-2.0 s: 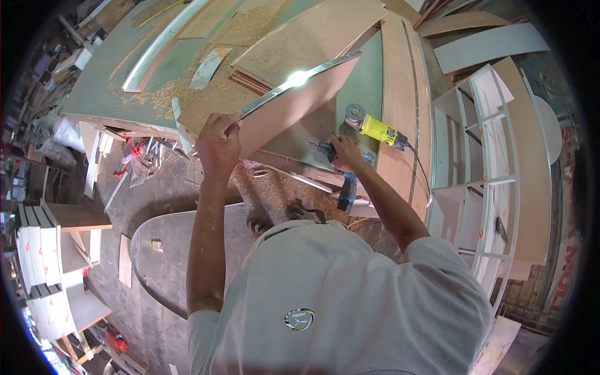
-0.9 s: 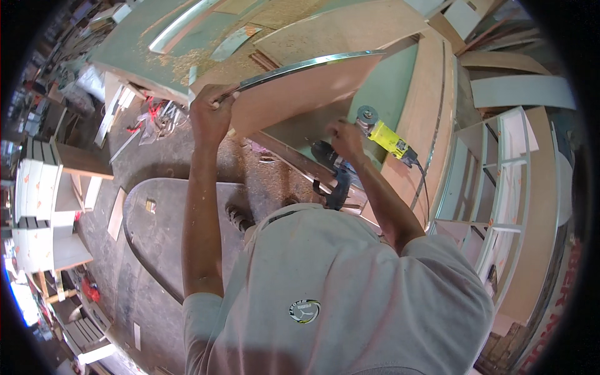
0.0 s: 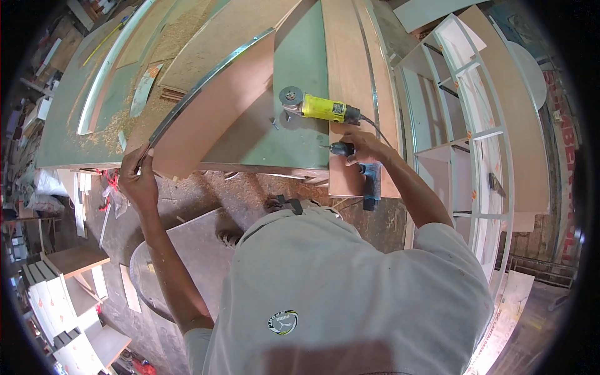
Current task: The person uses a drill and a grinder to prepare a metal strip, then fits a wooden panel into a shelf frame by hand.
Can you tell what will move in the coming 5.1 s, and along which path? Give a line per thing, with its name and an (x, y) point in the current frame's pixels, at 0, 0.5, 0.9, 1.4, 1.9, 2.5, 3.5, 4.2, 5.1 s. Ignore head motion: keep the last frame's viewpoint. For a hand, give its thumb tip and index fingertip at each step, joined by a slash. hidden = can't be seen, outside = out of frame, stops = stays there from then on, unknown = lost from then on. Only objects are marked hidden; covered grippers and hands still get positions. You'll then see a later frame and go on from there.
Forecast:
wooden panel with metal edge strip: (220, 106) (217, 108) (213, 110) (208, 109) (210, 113) (215, 109) (215, 108) (212, 110) (203, 117)
right hand: (351, 165)/(343, 146) (331, 144)/(323, 138) (314, 147)/(311, 145) (325, 153)/(322, 149) (325, 151)/(318, 143) (352, 154)/(351, 146) (305, 130)/(306, 127) (319, 148)/(315, 148) (364, 179)/(375, 173)

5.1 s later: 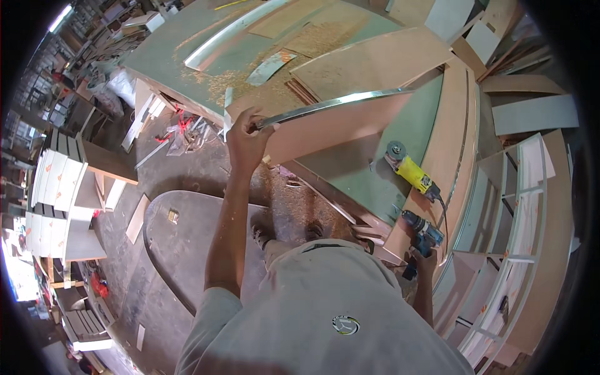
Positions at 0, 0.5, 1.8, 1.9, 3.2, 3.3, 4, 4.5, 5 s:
blue cordless drill: (422, 236) (426, 233) (391, 148) (396, 139) (365, 115) (363, 114) (355, 109) (333, 102) (340, 104)
wooden panel with metal edge strip: (333, 127) (331, 122) (333, 117) (330, 116) (316, 128) (315, 128) (314, 126) stops
left hand: (275, 127)/(262, 110) (282, 132)/(269, 121) (284, 145)/(290, 132) (285, 146)/(291, 133) (287, 155)/(294, 138) stops
right hand: (413, 249)/(422, 248) (416, 251)/(418, 249) (382, 176)/(393, 147) (389, 164)/(398, 135) (369, 151)/(368, 131) (367, 151)/(366, 131) (356, 146)/(359, 125) (339, 139)/(338, 119) (339, 143)/(345, 126)

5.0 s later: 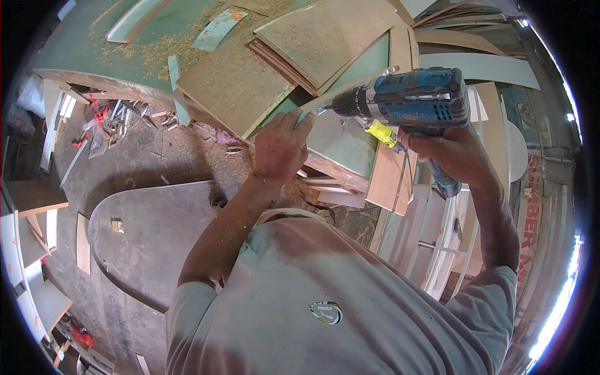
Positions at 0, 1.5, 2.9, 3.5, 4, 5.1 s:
blue cordless drill: (417, 106) (408, 96) (401, 96) (445, 122) (429, 170) (423, 169)
wooden panel with metal edge strip: (331, 101) hidden (326, 101) (347, 102) (355, 90) (357, 93)
right hand: (409, 140)/(400, 118) (408, 135)/(398, 114) (402, 131)/(391, 107) (425, 139)/(425, 113) (413, 170)/(408, 166) (380, 169)/(383, 164)

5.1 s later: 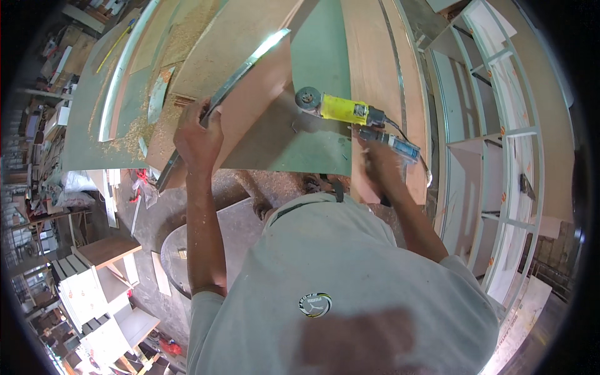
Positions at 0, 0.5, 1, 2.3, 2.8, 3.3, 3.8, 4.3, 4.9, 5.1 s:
blue cordless drill: (392, 152) (396, 153) (396, 153) (395, 154) (394, 155) (390, 153) (334, 55) (176, 57) (161, 66) (111, 82)
wooden panel with metal edge strip: (239, 108) (232, 107) (225, 117) (229, 103) (230, 102) (229, 105) (228, 112) stops
left hand: (216, 110)/(208, 100) (218, 111)/(207, 98) (212, 113)/(212, 95) (217, 88)/(216, 83) (218, 88)/(217, 82) (221, 87)/(221, 83) (229, 87)/(226, 83) (236, 87)/(233, 83) stops
right hand: (364, 156)/(367, 148) (335, 152)/(340, 148) (212, 101)/(218, 89) (394, 171)/(404, 170) (390, 174)/(397, 168) (390, 178)/(390, 170) (351, 107)/(354, 65) (284, 57)/(283, 39) (271, 49)/(274, 34) (233, 45)/(242, 28)

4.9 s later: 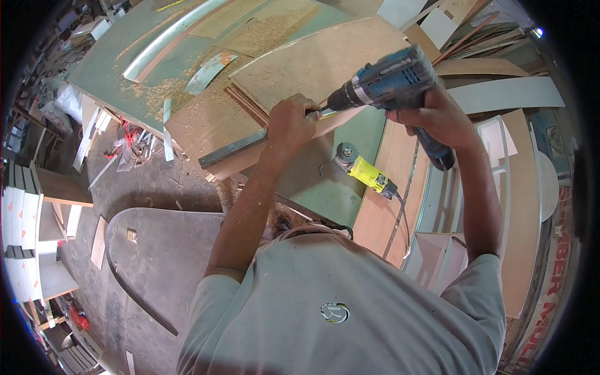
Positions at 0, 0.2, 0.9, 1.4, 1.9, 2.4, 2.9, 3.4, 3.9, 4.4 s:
blue cordless drill: (396, 89) (383, 64) (355, 56) (349, 51) (345, 49) (341, 50) (344, 52) (348, 56) (400, 63) (387, 186)
left hand: (317, 113)/(316, 109) (317, 112)/(315, 108) (316, 111)/(314, 107) (315, 113)/(311, 104) (312, 116)/(308, 111) (311, 117)/(308, 111) (311, 117)/(309, 111) (310, 120)/(309, 114) (311, 117)/(307, 105) (284, 121)/(273, 108)
right hand: (393, 114)/(391, 101) (381, 95)/(380, 83) (382, 96)/(375, 85) (381, 90)/(377, 84) (380, 92)/(375, 83) (379, 93)/(378, 88) (378, 95)/(377, 89) (380, 98)/(381, 93) (386, 97)/(376, 69) (369, 196)/(366, 184)

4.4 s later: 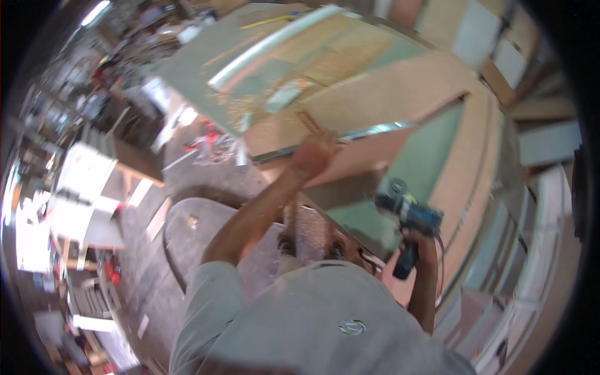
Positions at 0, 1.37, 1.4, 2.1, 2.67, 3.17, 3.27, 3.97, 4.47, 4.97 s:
blue cordless drill: (412, 223) (168, 359) (167, 359) (136, 373) (132, 359) (123, 367) (120, 372) outside outside outside
wooden panel with metal edge strip: (342, 157) (174, 374) (175, 374) outside outside outside outside outside outside outside
left hand: (341, 151)/(333, 137) outside outside outside outside outside outside outside outside outside
right hand: (406, 234)/(407, 222) (177, 332)/(178, 333) (175, 334)/(177, 336) (145, 366)/(147, 366) (139, 348)/(142, 346) (127, 358)/(129, 358) (124, 363)/(125, 363) outside outside outside

